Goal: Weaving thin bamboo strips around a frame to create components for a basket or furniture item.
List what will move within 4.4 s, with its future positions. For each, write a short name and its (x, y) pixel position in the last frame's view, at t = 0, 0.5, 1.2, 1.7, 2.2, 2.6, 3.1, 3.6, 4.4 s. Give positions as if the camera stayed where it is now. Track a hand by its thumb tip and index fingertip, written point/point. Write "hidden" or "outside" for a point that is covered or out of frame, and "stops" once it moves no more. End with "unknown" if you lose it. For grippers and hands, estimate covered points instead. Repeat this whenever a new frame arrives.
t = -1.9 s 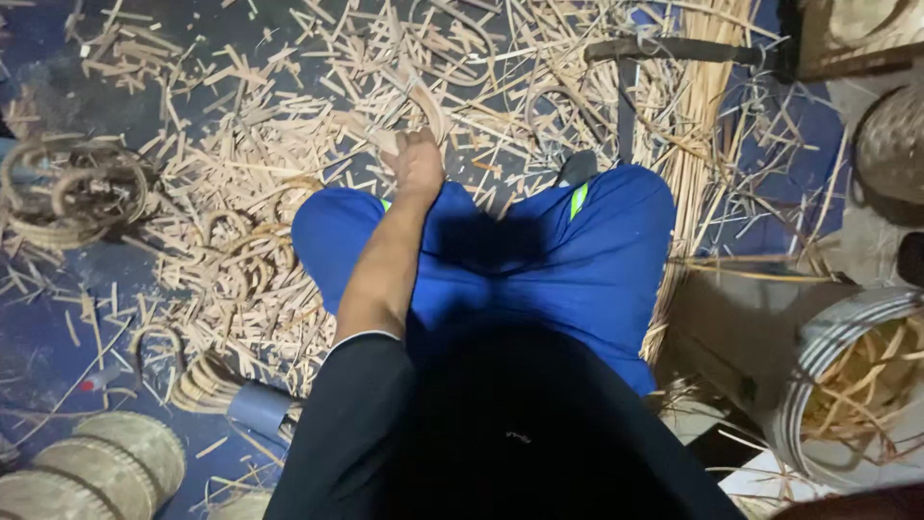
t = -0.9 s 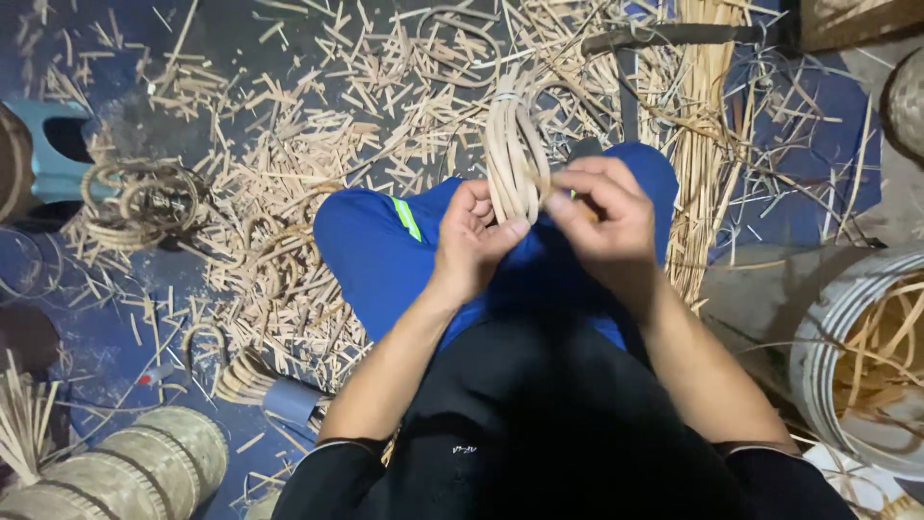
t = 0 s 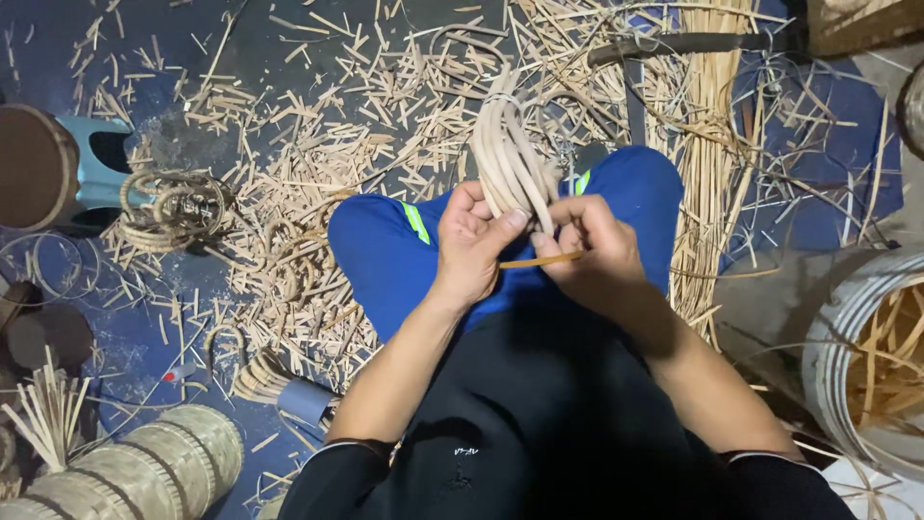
bundle of U-shaped pale canes: (507, 156) (444, 113) (453, 128) stops
single U-shaped pale cane: (537, 195) (547, 175) (485, 248) (508, 284) (528, 283) (542, 301) (544, 295) (544, 302) (551, 308)
thin brown binding strip: (539, 261) (538, 289) (754, 202) (647, 252) (590, 269) (579, 299) (573, 297) (562, 310) (574, 315)
left hand: (519, 213)/(505, 188) (463, 158)/(431, 135) (489, 207)/(498, 191) (532, 280)/(539, 264) (541, 298)/(549, 286) (546, 317)/(554, 284) (547, 312)/(558, 283) (553, 316)/(565, 286) (559, 326)/(564, 306)
right hand: (534, 233)/(554, 216) (546, 271)/(562, 248) (755, 233)/(802, 203) (689, 252)/(688, 256) (625, 284)/(621, 271) (610, 313)/(598, 303) (598, 310)/(589, 302) (596, 327)/(573, 321) (595, 336)/(575, 318)

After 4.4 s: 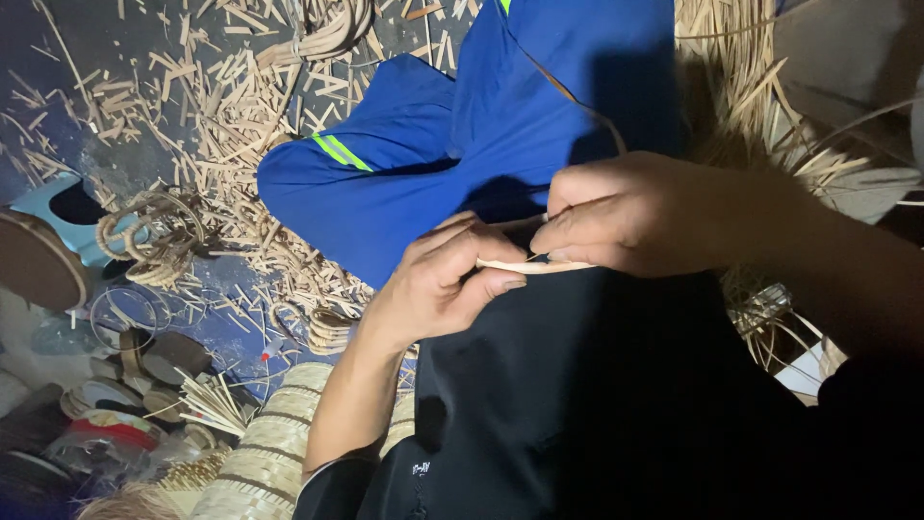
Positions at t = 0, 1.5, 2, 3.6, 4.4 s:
single U-shaped pale cane: (502, 264) (504, 168) (496, 159) (504, 117) (510, 152)
thin brown binding strip: (537, 256) (560, 212) (552, 210) (514, 156) (559, 142)
left hand: (521, 280)/(515, 257) (519, 172)/(515, 168) (510, 167)/(495, 170) (488, 141)/(482, 144) (521, 165)/(507, 160)
right hand: (568, 277)/(544, 254) (541, 192)/(541, 203) (570, 202)/(567, 192) (703, 84)/(722, 74) (522, 132)/(519, 123)

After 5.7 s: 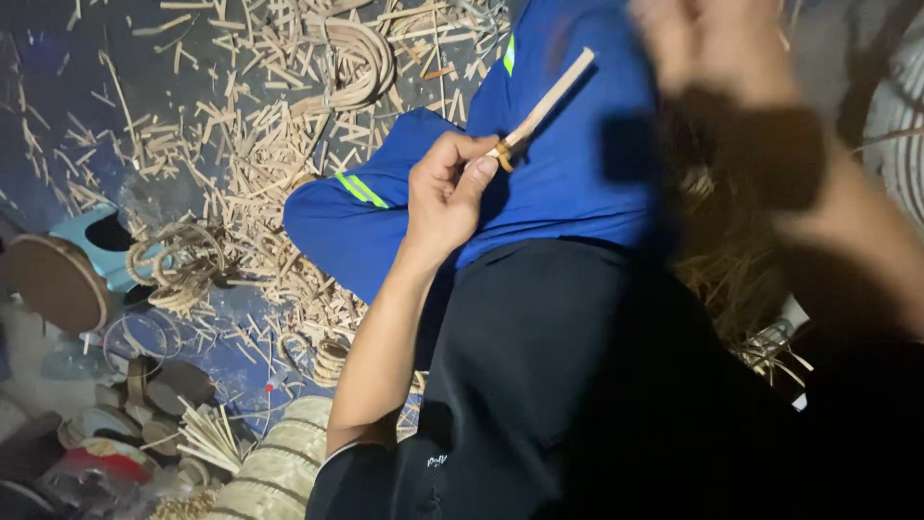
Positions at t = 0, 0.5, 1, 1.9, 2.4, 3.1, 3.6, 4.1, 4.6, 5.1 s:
single U-shaped pale cane: (508, 143) (496, 145) (523, 162) (508, 136) (502, 142) (516, 163) (513, 136) (505, 137) (517, 157) (499, 135)
thin brown binding strip: (508, 162) (500, 160) (591, 95) (525, 154) (535, 206) (578, 175) (556, 120) (526, 144) (602, 71) (524, 182)
left hand: (492, 160)/(494, 151) (492, 153)/(492, 147) (514, 174)/(507, 168) (487, 152)/(491, 138) (493, 153)/(495, 142) (512, 171)/(511, 153) (490, 147)/(493, 133) (488, 153)/(492, 139) (503, 165)/(509, 151) (488, 147)/(489, 136)
right hand: (651, 45)/(657, 48) (523, 176)/(507, 162) (512, 131)/(518, 125) (679, 14)/(685, 28) (541, 160)/(530, 142) (517, 128)/(513, 136) (582, 173)/(609, 154) (627, 54)/(626, 55) (659, 36)/(669, 34) (551, 175)/(551, 160)

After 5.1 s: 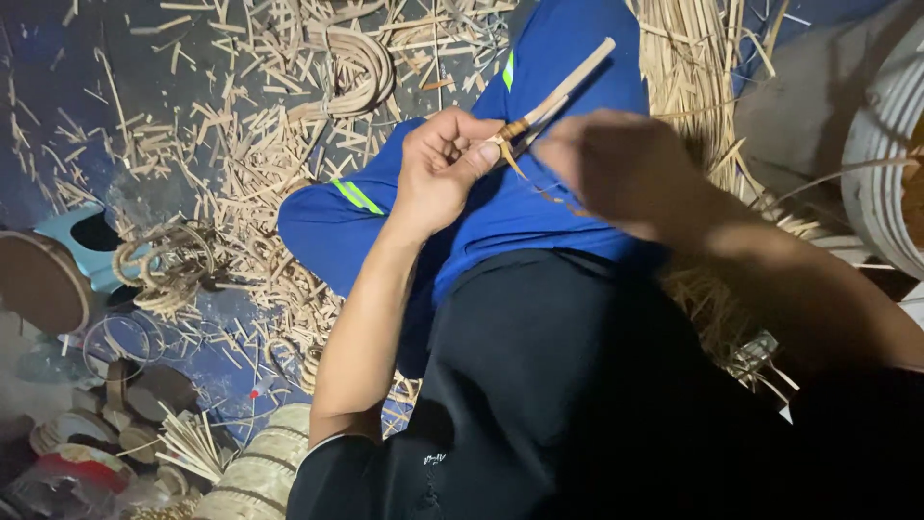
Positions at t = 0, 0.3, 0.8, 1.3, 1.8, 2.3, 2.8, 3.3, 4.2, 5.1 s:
single U-shaped pale cane: (508, 134) (505, 150) (521, 155) (511, 132) (517, 139) (516, 132) (500, 143) (528, 140) (546, 143) (562, 163)
thin brown binding strip: (531, 182) (529, 230) (570, 186) (539, 176) (538, 171) (536, 166) (541, 163) (534, 149) (566, 165) (586, 172)
left hand: (496, 145)/(498, 134) (512, 154)/(509, 149) (517, 164)/(513, 146) (493, 140)/(496, 122) (503, 146)/(503, 133) (510, 147)/(509, 136) (501, 145)/(499, 130) (516, 153)/(518, 143) (545, 162)/(542, 146) (566, 174)/(566, 158)
right hand: (558, 177)/(559, 162) (538, 169)/(519, 156) (521, 125)/(523, 124) (549, 202)/(577, 140) unknown

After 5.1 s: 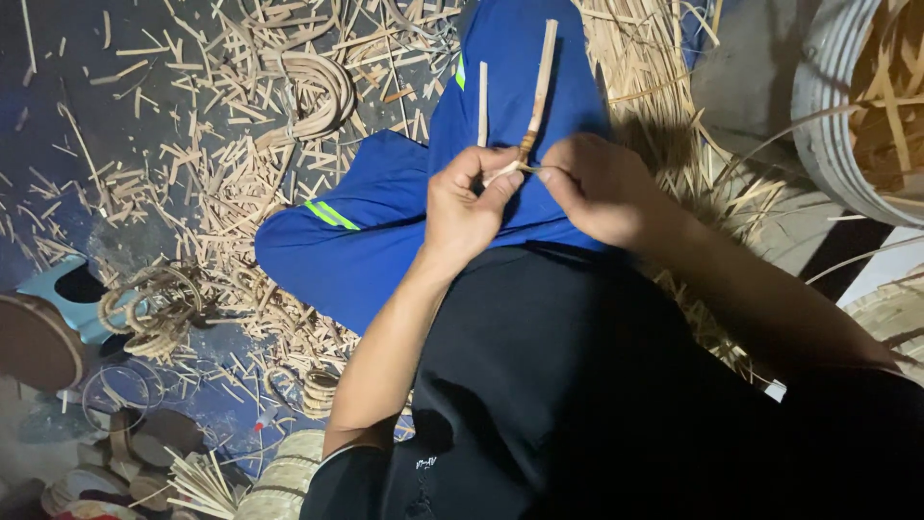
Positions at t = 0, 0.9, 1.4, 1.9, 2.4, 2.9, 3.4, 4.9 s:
single U-shaped pale cane: (513, 163) (455, 167) (492, 148) (468, 138) (454, 135) (463, 130) (447, 124) (434, 118)
thin brown binding strip: (534, 169) (471, 145) (469, 162) (467, 181) (457, 180) (463, 181) (436, 166) (456, 167)
left hand: (518, 173)/(515, 158) (458, 173)/(441, 148) (499, 205)/(499, 185) (471, 190)/(462, 171) (458, 197)/(452, 173) (456, 193)/(450, 187) (416, 162)/(423, 140) (445, 187)/(429, 175)
right hand: (546, 176)/(554, 173) (478, 166)/(483, 166) (516, 207)/(530, 209) (479, 193)/(474, 192) (480, 185)/(478, 187) (481, 193)/(487, 199) (464, 177)/(458, 170) (472, 174)/(480, 178)

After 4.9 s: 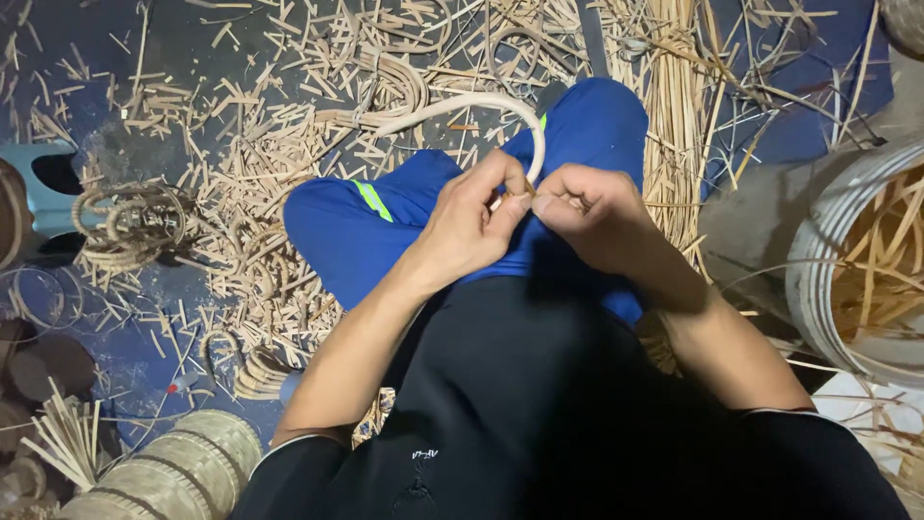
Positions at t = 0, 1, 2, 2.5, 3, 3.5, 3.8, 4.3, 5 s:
single U-shaped pale cane: (537, 144) (534, 162) (559, 170) (553, 170) (534, 152) (536, 183) (532, 175) (521, 170) (523, 175)
thin brown binding strip: (528, 192) (518, 182) (515, 184) (513, 181) (499, 167) (498, 191) (501, 184) (493, 181) (508, 194)
left hand: (525, 201)/(518, 185) (508, 183)/(511, 168) (495, 183)/(510, 170) (506, 192)/(516, 175) (490, 176)/(499, 152) (491, 198)/(500, 181) (493, 193)/(502, 177) (486, 186)/(493, 173) (491, 204)/(499, 183)
right hand: (541, 202)/(543, 209) (533, 183)/(528, 193) (535, 183)/(522, 193) (536, 196)/(511, 195) (510, 205)/(521, 170) (542, 188)/(530, 196) (539, 192)/(531, 195) (497, 206)/(507, 173) (526, 207)/(526, 212)

